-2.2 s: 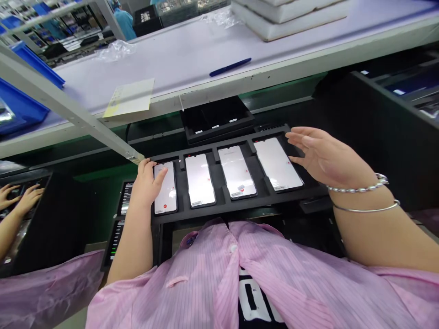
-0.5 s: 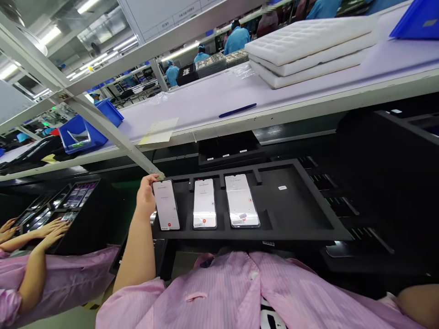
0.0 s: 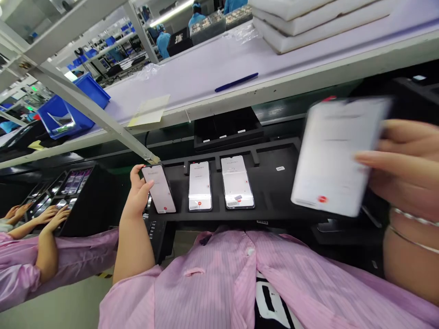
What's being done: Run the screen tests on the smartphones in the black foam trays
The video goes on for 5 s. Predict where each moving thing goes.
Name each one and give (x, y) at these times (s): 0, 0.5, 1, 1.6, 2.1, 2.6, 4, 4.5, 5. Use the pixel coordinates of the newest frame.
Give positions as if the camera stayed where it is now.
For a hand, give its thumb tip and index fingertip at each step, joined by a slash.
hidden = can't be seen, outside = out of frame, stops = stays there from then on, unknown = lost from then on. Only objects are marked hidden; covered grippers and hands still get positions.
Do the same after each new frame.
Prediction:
smartphone with wrinkled screen film: (159, 188) (175, 186) (172, 185) stops
smartphone with white screen: (338, 157) (283, 175) stops
left hand: (152, 180)/(144, 167) (181, 186)/(173, 172) (224, 211)/(215, 196) (189, 212)/(176, 196) (185, 211)/(177, 201) (181, 210)/(171, 196) unknown
right hand: (316, 157)/(313, 144) (302, 176)/(297, 160) (277, 207)/(263, 199) (259, 213)/(248, 191) (257, 216)/(248, 189) (296, 198)/(299, 177) (289, 180)/(292, 185) (283, 180)/(283, 183) (287, 183)/(286, 186)

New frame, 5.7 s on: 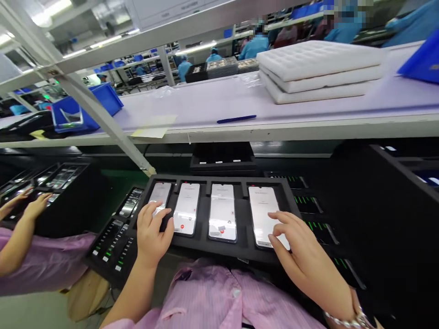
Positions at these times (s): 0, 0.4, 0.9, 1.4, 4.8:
smartphone with lit screen: (187, 208) (187, 208) (187, 208) (187, 208) (142, 200)
left hand: (169, 217)/(170, 210) (169, 218)/(170, 214) (167, 219)/(170, 215) (170, 216)/(171, 210) (148, 185)/(138, 158)
right hand: (273, 237)/(272, 239) (274, 239)/(269, 237) (272, 243)/(265, 234) (267, 241)/(261, 226) (220, 223)/(218, 189)

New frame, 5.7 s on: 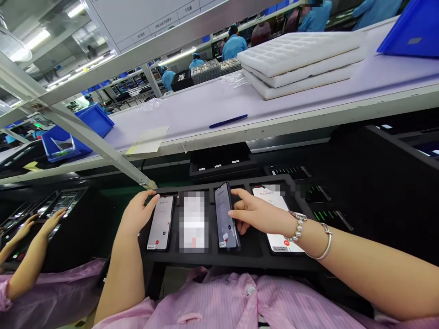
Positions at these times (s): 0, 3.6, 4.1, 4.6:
right hand: (228, 211)/(226, 194) (231, 214)/(225, 213) (233, 213)/(226, 209) (240, 215)/(231, 209)

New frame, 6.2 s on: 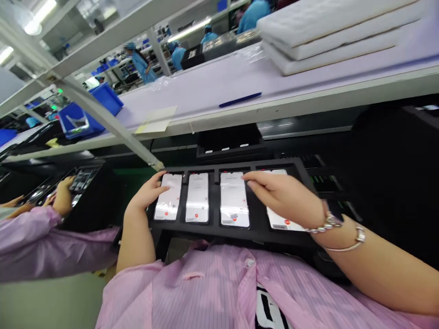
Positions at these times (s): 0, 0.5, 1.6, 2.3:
right hand: (251, 183)/(239, 179) (269, 230)/(257, 220) (306, 221)/(297, 214) (312, 225)/(304, 216)

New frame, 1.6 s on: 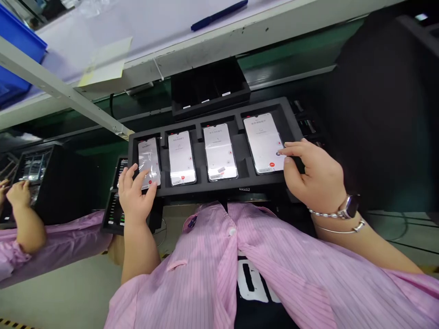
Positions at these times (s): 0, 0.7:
left hand: (153, 182)/(147, 171) (151, 181)/(136, 168)

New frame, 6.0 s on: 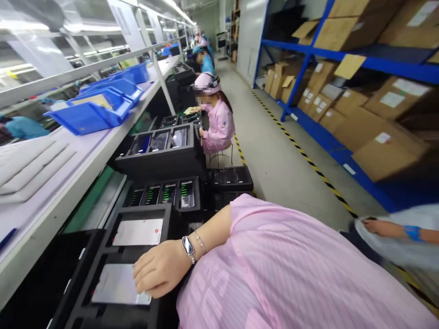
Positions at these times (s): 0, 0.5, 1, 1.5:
right hand: (145, 294)/(141, 292) (149, 290)/(143, 287) (169, 278)/(153, 282) (176, 287)/(161, 304)

